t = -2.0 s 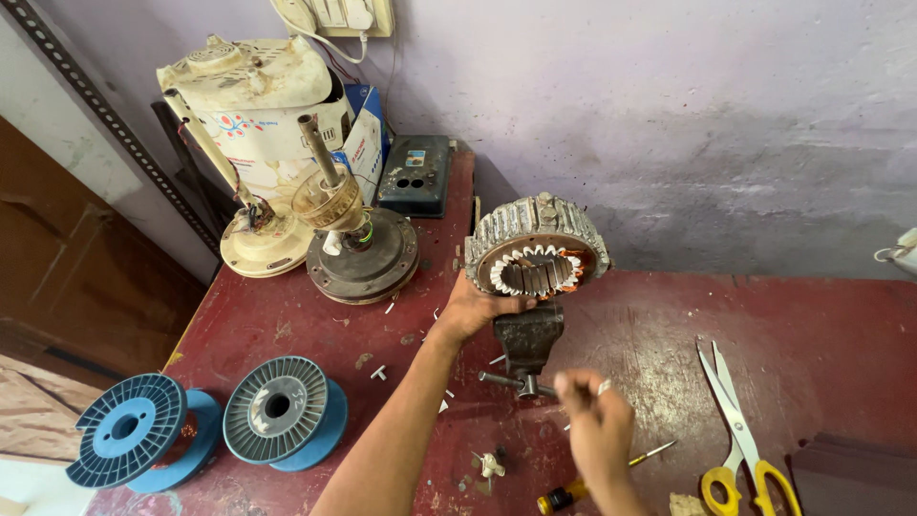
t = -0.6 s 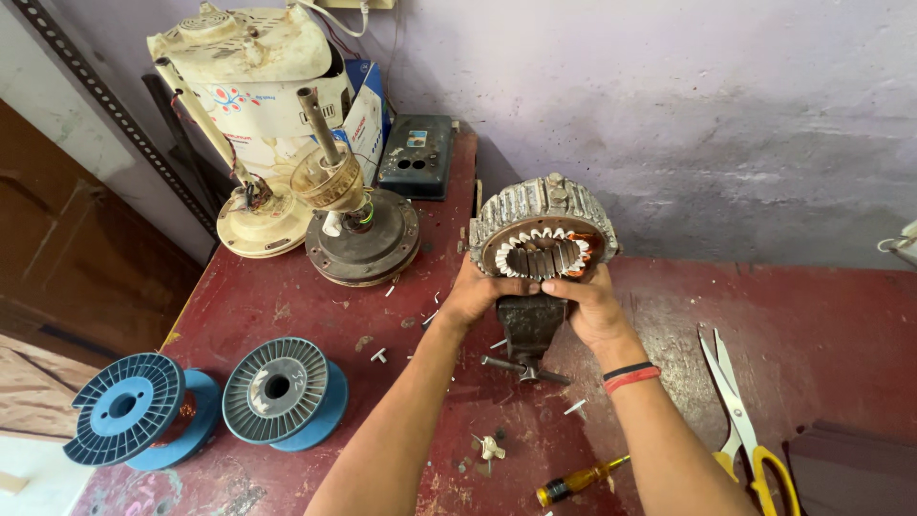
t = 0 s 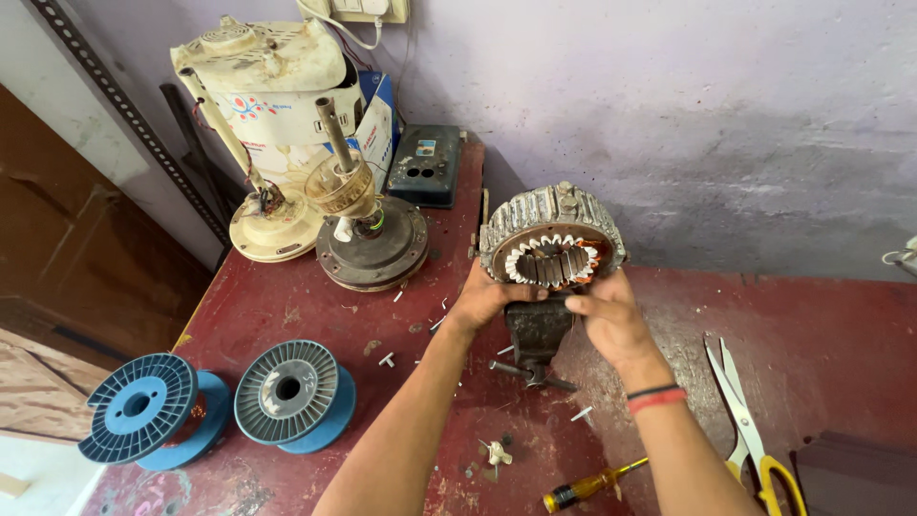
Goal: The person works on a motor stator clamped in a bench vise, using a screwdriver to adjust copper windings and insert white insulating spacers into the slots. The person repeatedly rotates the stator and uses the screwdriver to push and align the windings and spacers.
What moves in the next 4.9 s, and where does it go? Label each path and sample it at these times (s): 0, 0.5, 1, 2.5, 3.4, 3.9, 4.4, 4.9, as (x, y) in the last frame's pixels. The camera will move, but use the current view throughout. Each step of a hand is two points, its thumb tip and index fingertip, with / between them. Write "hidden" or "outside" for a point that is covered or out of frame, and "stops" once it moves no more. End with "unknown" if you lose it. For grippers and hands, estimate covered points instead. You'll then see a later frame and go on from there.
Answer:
left hand: (541, 296)/(539, 250) (542, 293)/(539, 252) (544, 295)/(542, 253) (519, 354)/(553, 339) (530, 360)/(549, 344) (539, 354)/(556, 329) (558, 330)/(552, 324) (561, 323)/(551, 314)
right hand: (570, 297)/(580, 250) (563, 297)/(578, 299) (582, 389)/(579, 393) (581, 439)/(580, 451) (680, 398)/(666, 400) (673, 409)/(661, 412) (641, 396)/(652, 382) (577, 342)/(582, 315)

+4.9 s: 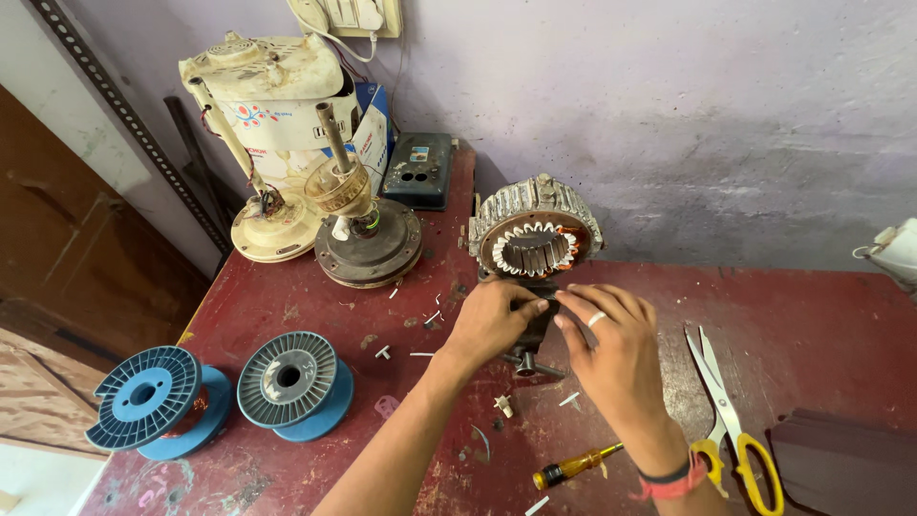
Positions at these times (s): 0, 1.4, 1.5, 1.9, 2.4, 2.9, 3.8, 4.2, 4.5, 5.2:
thin dark slot wedge: (552, 298) (547, 241) (546, 240) (542, 234) (530, 240) (554, 277) (546, 270) (545, 265) (543, 264) hidden
left hand: (545, 305)/(535, 299) (457, 270)/(469, 272) (433, 242)/(458, 246) (480, 176)/(514, 214) (498, 183)/(517, 214) (496, 185)/(512, 218) (484, 280)/(488, 224) (534, 276)/(528, 245) (530, 284)/(528, 251) (530, 289)/(528, 253)
right hand: (558, 319)/(562, 294) (550, 250)/(557, 248) (547, 247)/(554, 244) (541, 241)/(547, 239) (537, 242)/(545, 236) (553, 282)/(559, 278) (549, 276)/(552, 288) (549, 272)/(553, 286) (549, 273)/(552, 288) (553, 310)/(581, 289)

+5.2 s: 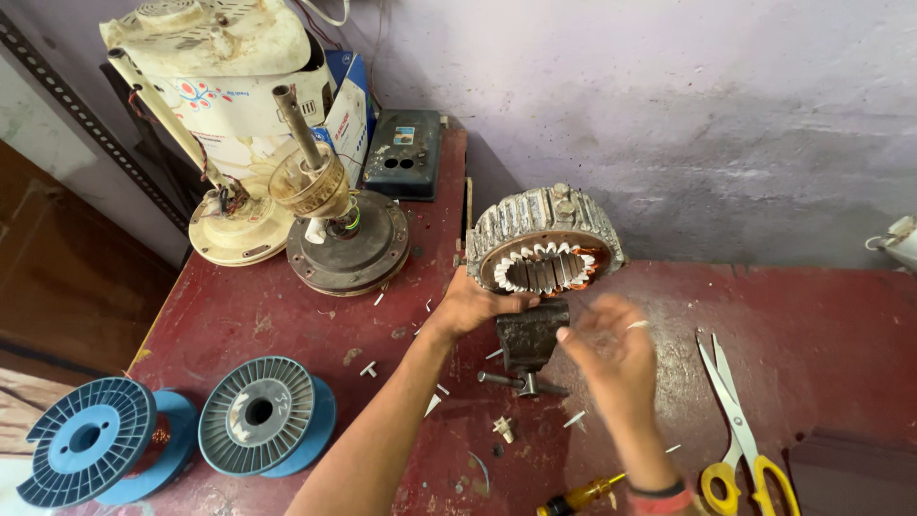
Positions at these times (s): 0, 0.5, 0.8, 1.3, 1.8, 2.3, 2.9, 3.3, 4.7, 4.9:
yellow-handled screwdriver: (583, 494) (583, 494) (583, 494) (583, 494) (583, 494) (577, 500) (577, 495) (589, 503) (621, 436) (621, 436)
white insulating paper strip: (433, 404) (433, 404) (433, 404) (433, 404) (405, 418) (414, 396) (396, 388) (417, 399) (542, 486) (537, 482)
left hand: (534, 307)/(531, 264) (525, 308)/(525, 268) (527, 311)/(526, 267) (511, 314)/(492, 254) (416, 414)/(411, 399) (401, 398)/(401, 389) (401, 386)/(406, 357) (417, 408)/(415, 389) (539, 464)/(534, 443) (531, 462)/(528, 449)
right hand: (561, 333)/(591, 307) (546, 296)/(543, 263) (552, 304)/(548, 270) (566, 321)/(579, 253) (600, 483)/(606, 460) (590, 467)/(595, 465) (594, 460)/(597, 458) (564, 472)/(566, 460) (562, 482)/(564, 444) (543, 481)/(551, 449)

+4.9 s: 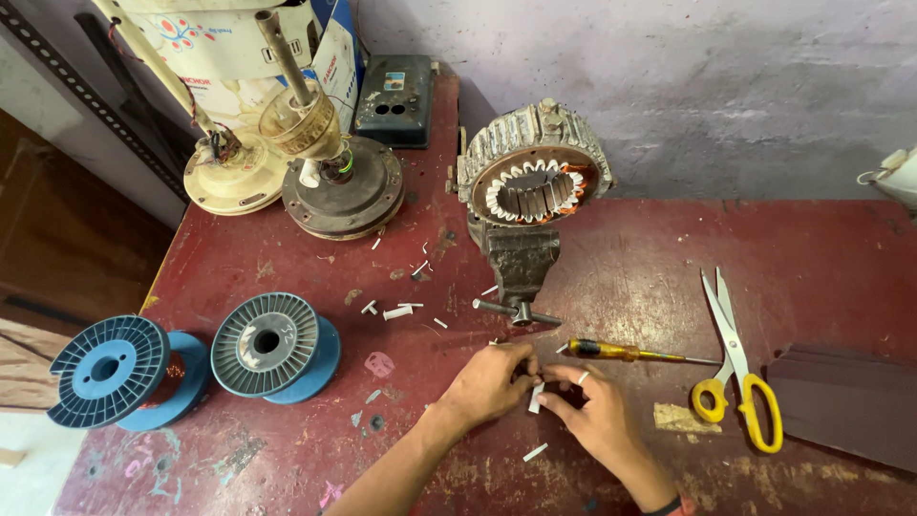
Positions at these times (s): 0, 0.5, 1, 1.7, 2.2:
yellow-handled scissors: (735, 354) (735, 354) (735, 353) (707, 372) (583, 415)
white insulating paper strip: (536, 397) (535, 368) (532, 366) stops
left hand: (530, 380)/(527, 368) (526, 376)/(526, 366) (507, 383)/(534, 370) stops
right hand: (542, 398)/(549, 370) (542, 366)/(544, 363) (693, 336)/(728, 321) (690, 358)/(719, 335) (558, 399)/(565, 366)

